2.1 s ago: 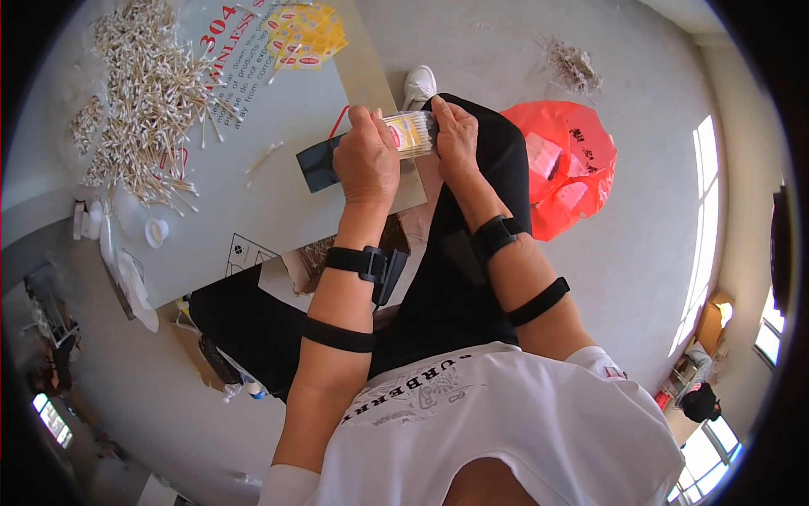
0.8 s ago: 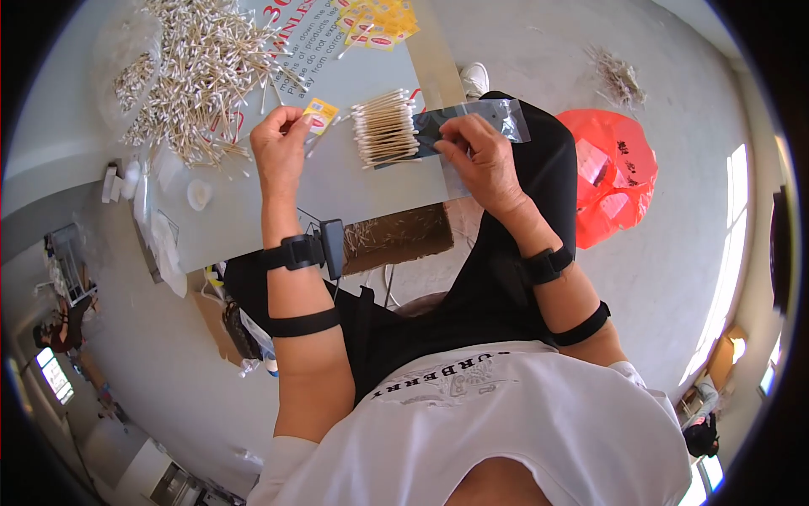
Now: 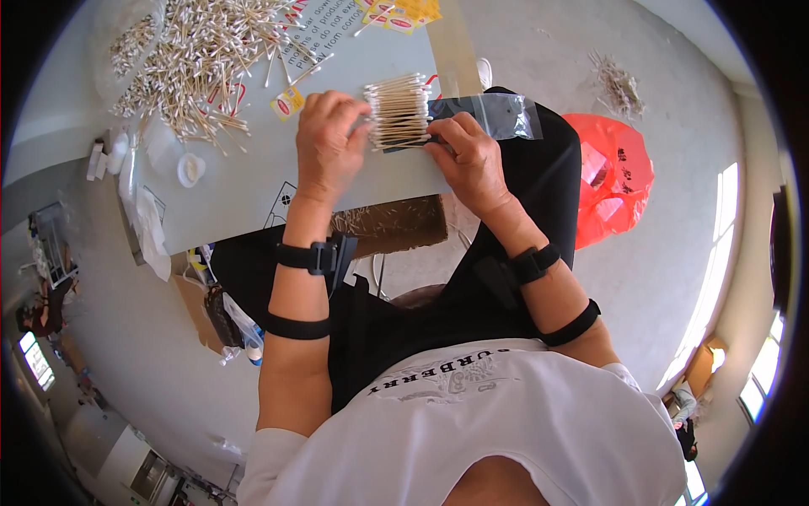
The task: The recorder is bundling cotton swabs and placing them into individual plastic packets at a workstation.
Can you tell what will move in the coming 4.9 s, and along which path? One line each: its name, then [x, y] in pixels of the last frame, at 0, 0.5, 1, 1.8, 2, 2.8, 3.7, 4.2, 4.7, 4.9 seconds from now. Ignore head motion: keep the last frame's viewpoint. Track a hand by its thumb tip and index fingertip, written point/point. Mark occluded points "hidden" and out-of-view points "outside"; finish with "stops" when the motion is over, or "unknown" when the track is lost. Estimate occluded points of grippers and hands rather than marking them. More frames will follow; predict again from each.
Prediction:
bundle of cotton swabs: [398, 114] [400, 116] [379, 94] [354, 132] [357, 138] [357, 144] [359, 149] [361, 154] stops
left hand: [358, 123]/[357, 106] [397, 150]/[389, 112] [397, 124]/[380, 81] [347, 153]/[338, 130] [350, 158]/[340, 135] [350, 163]/[344, 150] [352, 162]/[348, 153] [354, 166]/[350, 164] stops
right hand: [434, 145]/[433, 132] [434, 113]/[448, 84] [374, 104]/[383, 75] [384, 143]/[373, 121] [385, 147]/[376, 129] [382, 157]/[383, 148] [380, 144]/[378, 138] [376, 138]/[371, 129] [369, 132]/[370, 127] [367, 121]/[370, 117]

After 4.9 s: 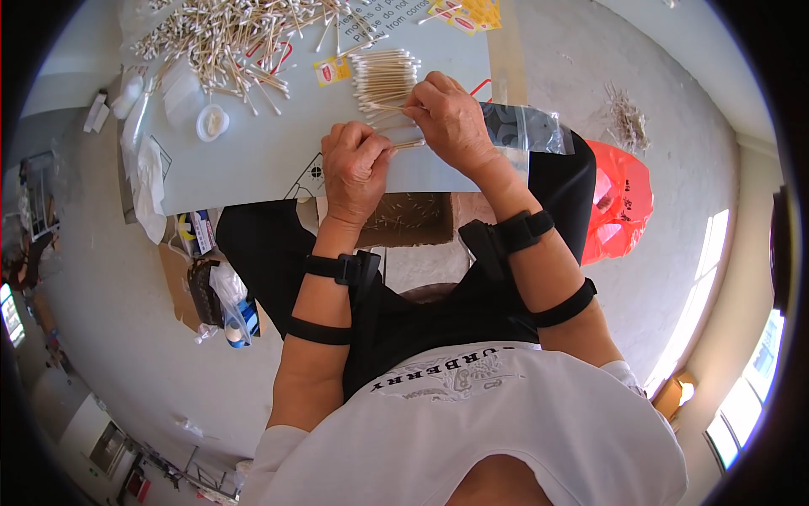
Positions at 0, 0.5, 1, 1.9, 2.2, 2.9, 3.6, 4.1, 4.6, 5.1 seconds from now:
bundle of cotton swabs: [402, 143] [401, 141] [404, 142] [404, 137] [404, 137] [406, 138] [409, 131] [415, 126] [428, 137] [429, 139]
left hand: [391, 152]/[389, 147] [393, 152]/[389, 129] [393, 150]/[390, 141] [391, 151]/[388, 144] [393, 150]/[390, 143] [394, 150]/[394, 128] [394, 149]/[392, 120] [429, 163]/[405, 102] [441, 168]/[419, 110] [414, 130]/[395, 95]
right hand: [411, 109]/[415, 106] [418, 129]/[420, 123] [415, 119]/[413, 110] [422, 108]/[424, 100] [418, 106]/[419, 99] [405, 101]/[404, 93] [415, 88]/[414, 84] [460, 111]/[447, 99] [462, 119]/[452, 103] [460, 117]/[451, 95]

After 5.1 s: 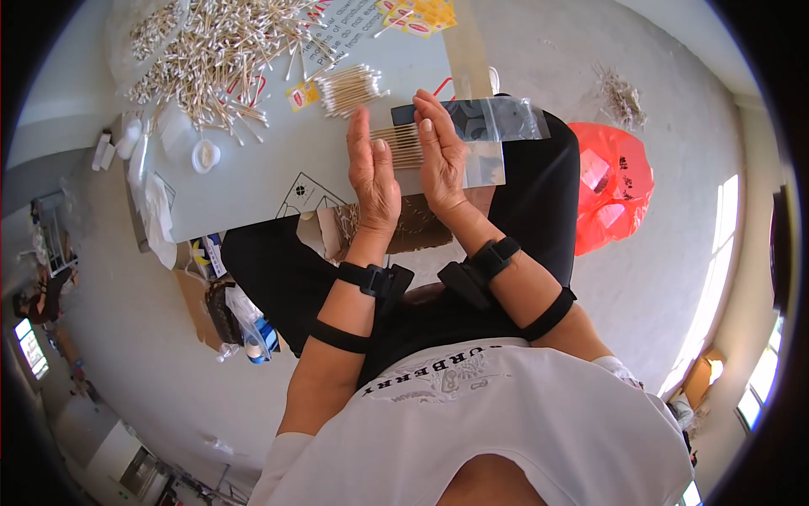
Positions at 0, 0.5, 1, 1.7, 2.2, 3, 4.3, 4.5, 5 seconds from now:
clear plastic packet: [513, 119] [513, 119] [513, 119] [520, 121] [519, 118] [492, 122] stops
bundle of cotton swabs: [399, 145] [410, 143] [415, 142] [442, 130] [461, 123] [460, 123] [474, 126] stops
left hand: [382, 140]/[363, 109] [416, 168]/[394, 121] [425, 172]/[399, 118] unknown
right hand: [425, 119]/[416, 100] [429, 147]/[424, 110] [432, 159]/[426, 132] [474, 125]/[480, 128] [475, 121]/[483, 129] [506, 107]/[500, 116] [504, 115]/[502, 118] stops

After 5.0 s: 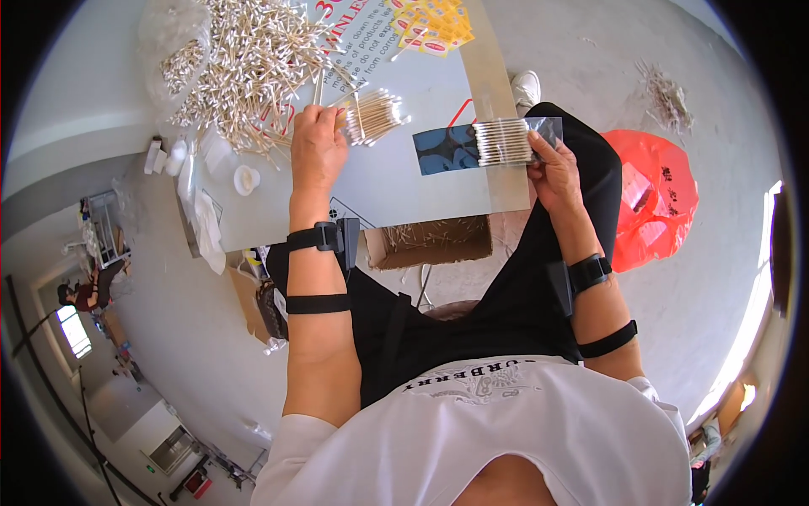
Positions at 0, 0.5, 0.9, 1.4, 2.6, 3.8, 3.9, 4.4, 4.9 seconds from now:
clear plastic packet: [522, 140] [520, 139] [516, 138] [511, 138] [540, 135] stops
small yellow label card: [344, 111] [427, 157] [444, 170] [472, 141] hidden [506, 141] stops
bundle of cotton swabs: [503, 142] [499, 141] [495, 139] [493, 140] [524, 135] stops
bundle of cotton swabs: [375, 115] [375, 115] [375, 115] [375, 115] [375, 115] [409, 146] [409, 142] [405, 150] [393, 150]
left hand: [335, 129]/[334, 107] [418, 178]/[407, 173] [436, 166]/[423, 160] [469, 140]/[460, 148] [363, 143]/[352, 115] [432, 174]/[399, 130] [433, 169]/[397, 123] [428, 180]/[389, 134] [404, 168]/[400, 162]
right hand: [532, 133]/[531, 137] [528, 131]/[527, 137] [524, 129]/[527, 137] [521, 130]/[524, 138] [452, 142]/[453, 125] [420, 137]/[420, 132] [423, 130]/[423, 127] [429, 157]/[424, 145] [418, 150]/[415, 144]

